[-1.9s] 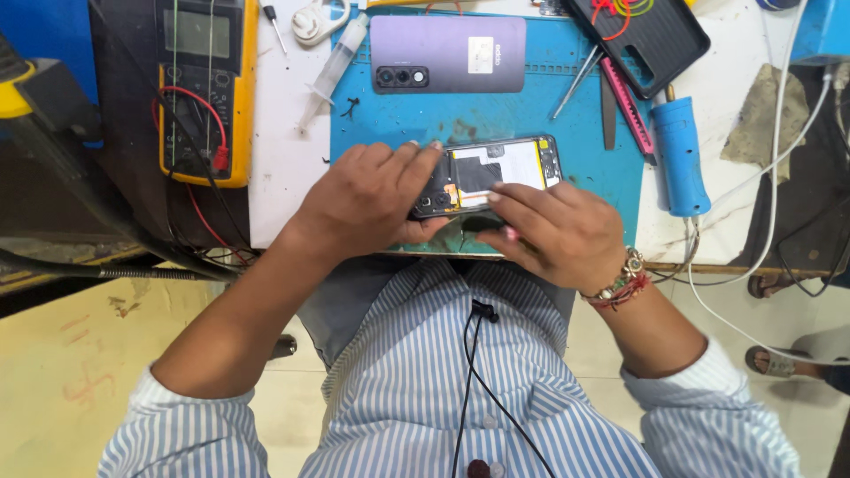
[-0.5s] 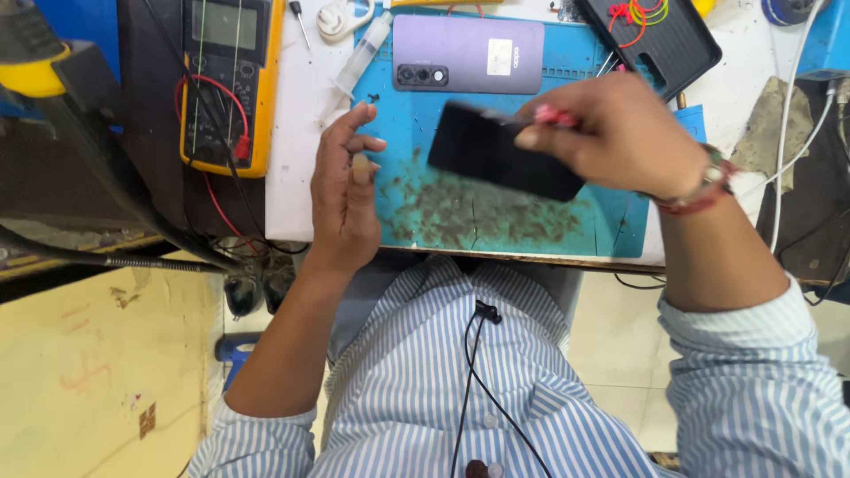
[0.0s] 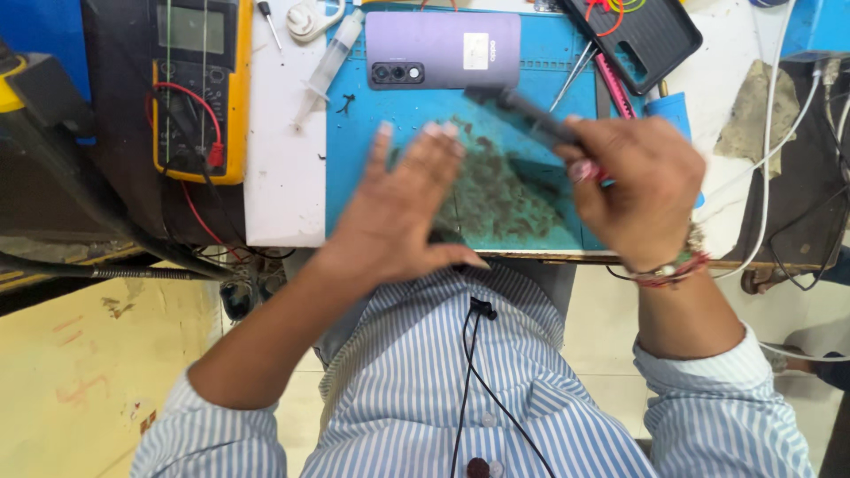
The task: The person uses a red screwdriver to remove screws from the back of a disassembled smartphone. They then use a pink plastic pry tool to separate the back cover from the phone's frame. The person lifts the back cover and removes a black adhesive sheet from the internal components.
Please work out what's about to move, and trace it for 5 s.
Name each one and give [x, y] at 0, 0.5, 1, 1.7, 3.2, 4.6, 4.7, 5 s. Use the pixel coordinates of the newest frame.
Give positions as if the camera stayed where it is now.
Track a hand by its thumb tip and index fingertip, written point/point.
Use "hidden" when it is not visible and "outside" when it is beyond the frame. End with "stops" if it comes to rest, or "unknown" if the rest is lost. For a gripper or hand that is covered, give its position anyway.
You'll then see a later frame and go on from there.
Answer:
disassembled black smartphone: [538, 121] [495, 180] stops
red screwdriver: [586, 171] [528, 237] [560, 184] [573, 171] [524, 169] [479, 167] [475, 170] [470, 167]
left hand: [476, 259]/[453, 142] [447, 242]/[391, 105] [430, 175]/[413, 160] [412, 163]/[401, 152] [437, 180]/[422, 180] [431, 217]/[425, 184] stops
right hand: [578, 152]/[576, 131] [502, 225]/[511, 194] [517, 173]/[527, 165] [536, 171]/[543, 165] [496, 173]/[518, 163] [476, 178]/[509, 143] [472, 181]/[503, 149] [468, 180]/[497, 147]

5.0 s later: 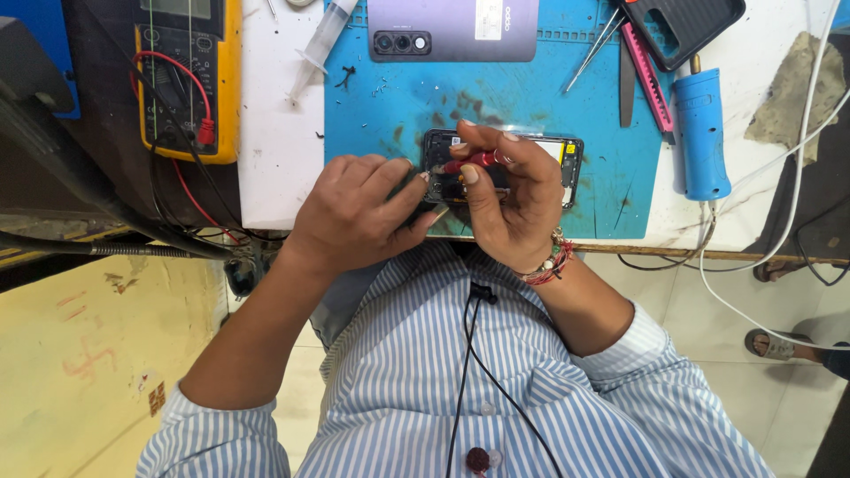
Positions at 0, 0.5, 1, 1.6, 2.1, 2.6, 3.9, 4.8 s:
red screwdriver: [473, 161] [459, 155] [444, 148] [450, 145] [486, 124] [487, 142] [607, 142] [627, 128]
left hand: [431, 215]/[421, 179] [432, 213]/[422, 173] [433, 215]/[422, 175] [435, 217]/[425, 175] [436, 213]/[425, 166] [430, 177]/[423, 163] [460, 215]/[432, 109] [461, 212]/[435, 112]
right hand: [470, 173]/[503, 141] [440, 189]/[443, 169] [458, 153]/[448, 124] [455, 154]/[455, 118] [494, 128]/[525, 78] [500, 148]/[535, 108] [609, 140]/[624, 131] [648, 133]/[669, 98]

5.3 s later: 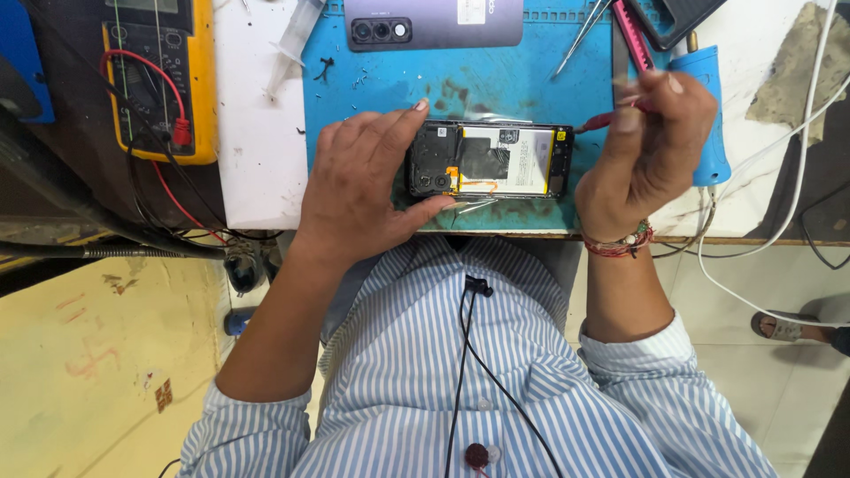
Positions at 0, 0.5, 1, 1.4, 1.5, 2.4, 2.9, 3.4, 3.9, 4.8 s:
red screwdriver: [619, 116] [645, 120] [645, 119] [627, 125] [623, 129] [614, 108] [610, 112] [612, 115] [601, 161] [602, 161]
left hand: [451, 205]/[419, 105] [463, 202]/[429, 116] [481, 194]/[467, 187] [488, 201]/[478, 189] [489, 201]/[477, 189] [486, 198]/[473, 190] [524, 196]/[504, 192] [511, 191]/[515, 173] [515, 189]/[514, 168] [522, 193]/[510, 183]
right hand: [644, 115]/[663, 75] [662, 121]/[722, 88] [667, 119]/[720, 96] [635, 130]/[687, 110] [628, 133]/[676, 115] [636, 121]/[647, 85] [621, 120]/[646, 82] [634, 123]/[647, 82] [635, 163]/[683, 134] [599, 164]/[617, 161]

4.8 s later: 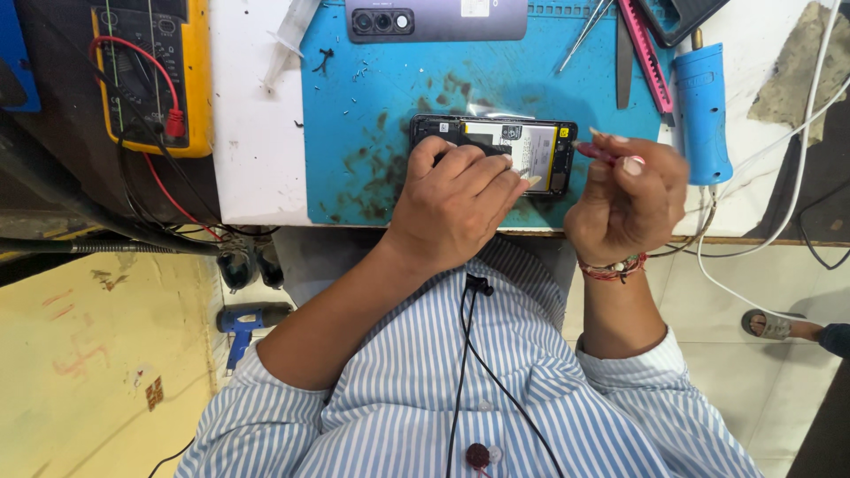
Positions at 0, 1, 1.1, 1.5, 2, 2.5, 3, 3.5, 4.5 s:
red screwdriver: [607, 155] [623, 134] [623, 136] [619, 132] [622, 130] [622, 126] [620, 162] [645, 152] [623, 138]
left hand: [524, 187]/[512, 177] [373, 90]/[337, 34] [388, 99]/[348, 39] [360, 71]/[342, 75] [314, 60]/[313, 44] [528, 183]/[516, 170] [529, 187]/[522, 170] [517, 186]/[510, 178] [523, 184]/[506, 180]
right hand: [604, 159]/[623, 156] [635, 138]/[661, 106] [647, 153]/[662, 118] [634, 137]/[659, 104] [639, 141]/[667, 104] [635, 134]/[668, 95] [651, 165]/[717, 134] [661, 163]/[724, 140] [640, 143]/[678, 109]

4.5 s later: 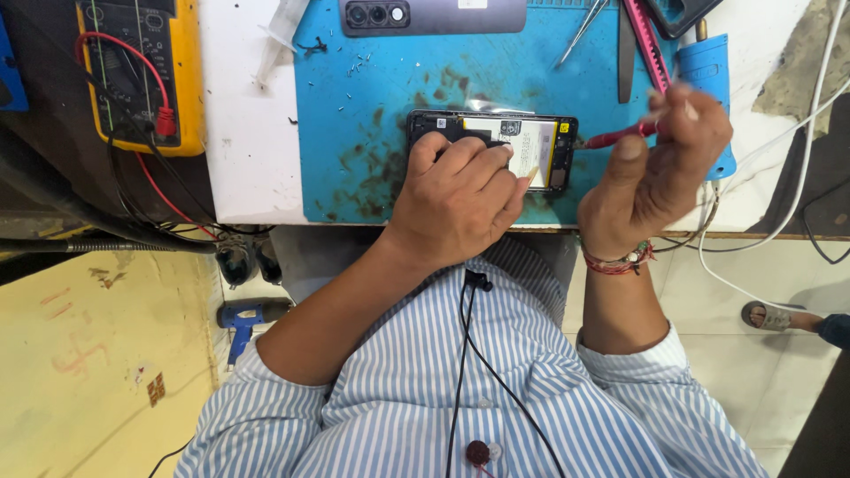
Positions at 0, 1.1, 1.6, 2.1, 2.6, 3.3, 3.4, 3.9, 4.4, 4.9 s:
red screwdriver: [627, 134] [626, 157] [640, 160] [620, 162] [619, 158] [620, 144] [622, 152] [633, 174] [627, 188] [605, 201]
left hand: [525, 182]/[508, 177] [524, 186]/[536, 159] [529, 185]/[517, 174] [525, 182]/[514, 174] [366, 87]/[355, 65] [530, 187]/[521, 165] [533, 194]/[525, 170] [527, 188]/[525, 172] [524, 188]/[513, 178] [525, 186]/[515, 178]
right hand: [645, 139]/[684, 105] [663, 159]/[714, 131] [667, 172]/[724, 147] [635, 176]/[659, 152] [644, 171]/[663, 143] [635, 156]/[660, 122] [641, 158]/[659, 132] [655, 184]/[716, 160] [643, 200]/[692, 184] [606, 200]/[640, 200]

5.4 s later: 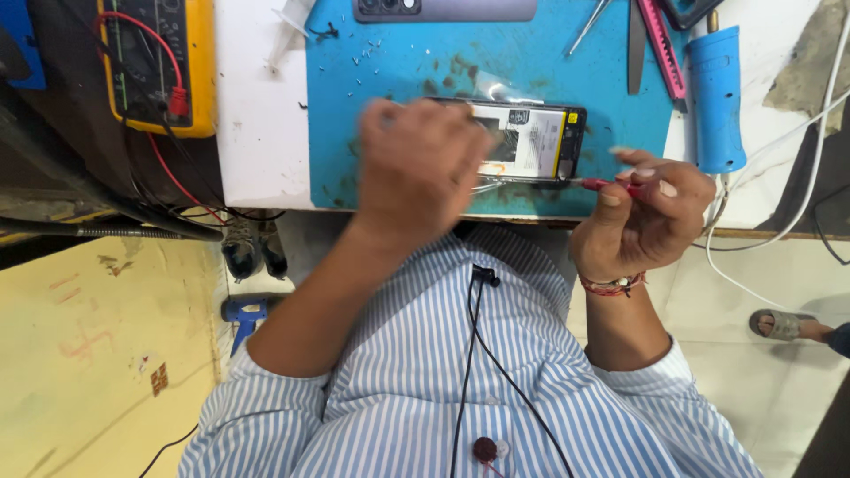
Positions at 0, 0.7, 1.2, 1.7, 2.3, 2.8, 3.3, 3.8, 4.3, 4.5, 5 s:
red screwdriver: [616, 189] [619, 185] [618, 183] [643, 184] [614, 192] [607, 175] [598, 175] [609, 180] [633, 175] [645, 154] [640, 123]
left hand: [486, 149]/[475, 135] [540, 203]/[532, 166] [542, 198]/[533, 170] [538, 192]/[533, 180] [539, 194]/[530, 184] [541, 190]/[531, 177] [348, 93]/[347, 24] [451, 119]/[436, 93] [540, 208]/[535, 170] [535, 192]/[527, 180] [536, 185]/[526, 170]
right hand: [617, 193]/[656, 186] [634, 191]/[666, 181] [642, 198]/[676, 177] [666, 191]/[727, 173] [619, 199]/[669, 198] [627, 186]/[643, 167] [607, 189]/[635, 166] [633, 185]/[644, 171] [646, 183]/[714, 156] [661, 164]/[727, 138] [649, 133]/[713, 108]

